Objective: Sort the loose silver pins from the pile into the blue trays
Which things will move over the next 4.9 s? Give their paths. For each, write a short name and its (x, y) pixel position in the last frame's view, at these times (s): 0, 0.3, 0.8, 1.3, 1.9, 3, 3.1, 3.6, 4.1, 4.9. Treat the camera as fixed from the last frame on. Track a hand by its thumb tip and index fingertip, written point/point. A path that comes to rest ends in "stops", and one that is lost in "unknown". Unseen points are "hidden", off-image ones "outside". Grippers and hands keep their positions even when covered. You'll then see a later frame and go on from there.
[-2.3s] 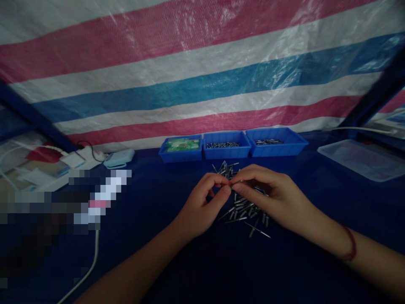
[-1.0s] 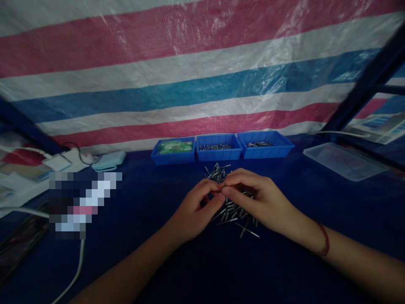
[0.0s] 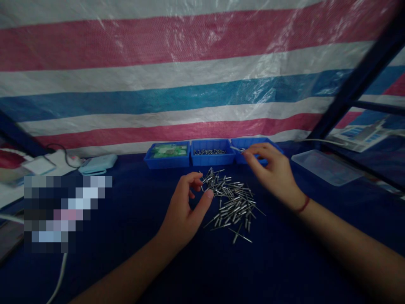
pile of silver pins: (232, 203) (232, 203) (231, 204) (219, 198) (223, 198) (237, 197) stops
silver pin: hidden hidden hidden hidden hidden hidden (218, 192) (216, 190) (215, 191) (237, 155)
left hand: (207, 193)/(204, 177) (201, 188)/(205, 183) (221, 199)/(220, 181) (221, 221)/(217, 181) (211, 203)/(218, 183) (211, 189)/(216, 195) (215, 194)/(220, 198) (214, 193)/(221, 199) (215, 195)/(218, 195) (211, 191)/(210, 184)
right hand: (246, 155)/(243, 158) (257, 149)/(258, 145) (233, 183)/(230, 176) (221, 224)/(215, 176) (228, 197)/(218, 189) (221, 200)/(217, 203) (225, 193)/(220, 197) (219, 194)/(216, 193) (222, 191)/(217, 192) (246, 157)/(241, 160)

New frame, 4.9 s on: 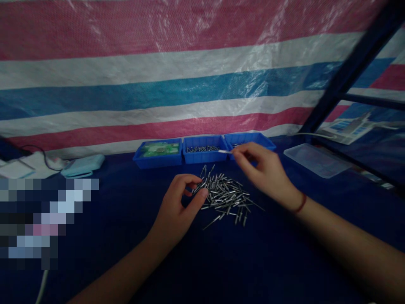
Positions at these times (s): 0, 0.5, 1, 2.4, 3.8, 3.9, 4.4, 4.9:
silver pin: hidden hidden hidden (210, 190) (228, 148) (243, 137) hidden hidden
left hand: (203, 190)/(201, 183) (216, 213)/(213, 209) (214, 212)/(213, 214) (207, 194)/(213, 198) (207, 194)/(210, 190) (208, 195)/(212, 195) (209, 205)/(210, 202) (207, 203)/(209, 203)
right hand: (237, 154)/(232, 157) (254, 144)/(250, 142) (236, 161)/(231, 159) (214, 192)/(213, 190) (238, 152)/(234, 155) (247, 142)/(244, 143) (233, 159)/(229, 162) (222, 180)/(219, 185)

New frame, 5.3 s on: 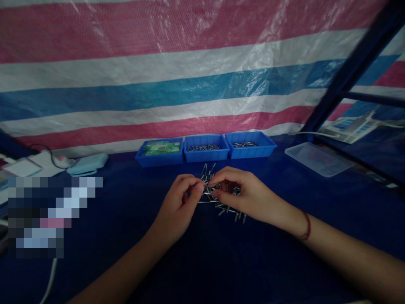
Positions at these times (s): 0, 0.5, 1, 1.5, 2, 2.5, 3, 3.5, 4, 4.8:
silver pin: (208, 186) (210, 187) (208, 187) (206, 190) (246, 135) hidden hidden hidden hidden hidden
left hand: (201, 185)/(205, 188) (207, 190)/(212, 190) (206, 192)/(209, 191) (204, 192)/(203, 190) (194, 182)/(196, 180) (194, 194)/(198, 192) (194, 192)/(196, 195) (206, 192)/(210, 198) (211, 196)/(218, 192) (204, 191)/(208, 188)
right hand: (216, 192)/(210, 188) (212, 189)/(209, 187) (215, 189)/(210, 188) (210, 195)/(206, 194) (248, 142)/(246, 143) (249, 146)/(244, 145) (225, 173)/(218, 171) (210, 192)/(206, 188) (210, 192)/(209, 191) (212, 189)/(207, 186)

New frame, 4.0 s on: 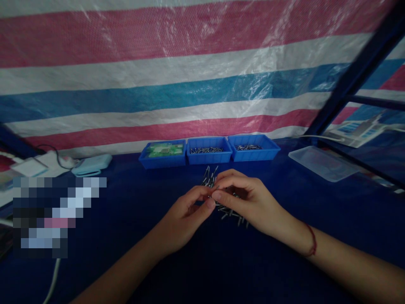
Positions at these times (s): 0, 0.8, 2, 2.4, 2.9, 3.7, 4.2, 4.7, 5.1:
silver pin: hidden hidden hidden hidden (211, 183) (214, 188) (211, 188) (209, 192) (257, 134)
left hand: (215, 199)/(222, 195) (208, 194)/(211, 191) (198, 181)/(201, 176) (208, 200)/(211, 187) (205, 184)/(208, 186) (215, 191)/(219, 192) (211, 193)/(212, 191) (210, 193)/(207, 191) (210, 193)/(213, 188)
right hand: (214, 196)/(213, 194) (216, 192)/(212, 189) (254, 147)/(251, 146) (231, 169)/(226, 166) (226, 186)/(218, 185) (218, 189)/(215, 187) (218, 188)/(213, 185) (214, 196)/(209, 196) (258, 142)/(255, 142)

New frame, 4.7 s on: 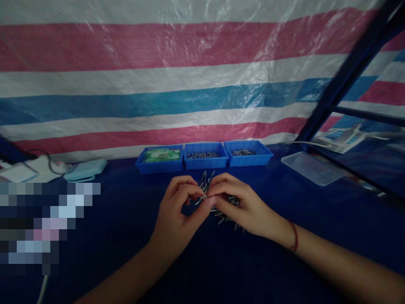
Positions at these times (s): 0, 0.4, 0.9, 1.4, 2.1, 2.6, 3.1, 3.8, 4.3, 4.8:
silver pin: (206, 197) (251, 141) hidden hidden hidden hidden hidden hidden hidden hidden
silver pin: hidden hidden hidden hidden (208, 194) (208, 194) (208, 193) (209, 188) (219, 180) hidden
left hand: (207, 198)/(205, 196) (207, 198)/(210, 193) (204, 203)/(206, 196) (202, 202)/(201, 199) (204, 194)/(205, 191) (204, 194)/(206, 194) (205, 195)/(208, 193) (202, 191)/(207, 189) (204, 194)/(208, 184) (202, 204)/(209, 199)
right hand: (212, 201)/(206, 201) (252, 148)/(250, 148) (242, 159)/(238, 158) (229, 175)/(223, 174) (211, 201)/(205, 204) (210, 201)/(208, 208) (209, 200)/(205, 202) (216, 190)/(213, 190) (227, 176)/(224, 180) (260, 148)/(259, 145)

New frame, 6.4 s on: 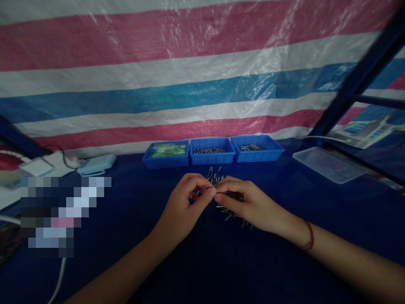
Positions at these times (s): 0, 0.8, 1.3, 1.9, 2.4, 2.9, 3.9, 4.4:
silver pin: (215, 192) (216, 186) (215, 190) (238, 157) hidden hidden hidden hidden
left hand: (212, 190)/(213, 191) (210, 189)/(213, 188) (213, 192)/(217, 194) (210, 186)/(212, 175) (209, 199)/(209, 194) (202, 190)/(203, 193) (217, 193)/(221, 194) (213, 191)/(215, 187)
right hand: (215, 197)/(212, 203) (219, 189)/(216, 187) (219, 193)/(216, 189) (246, 155)/(244, 157) (257, 148)/(256, 143) (233, 173)/(228, 170) (222, 191)/(219, 188) (223, 188)/(220, 186)

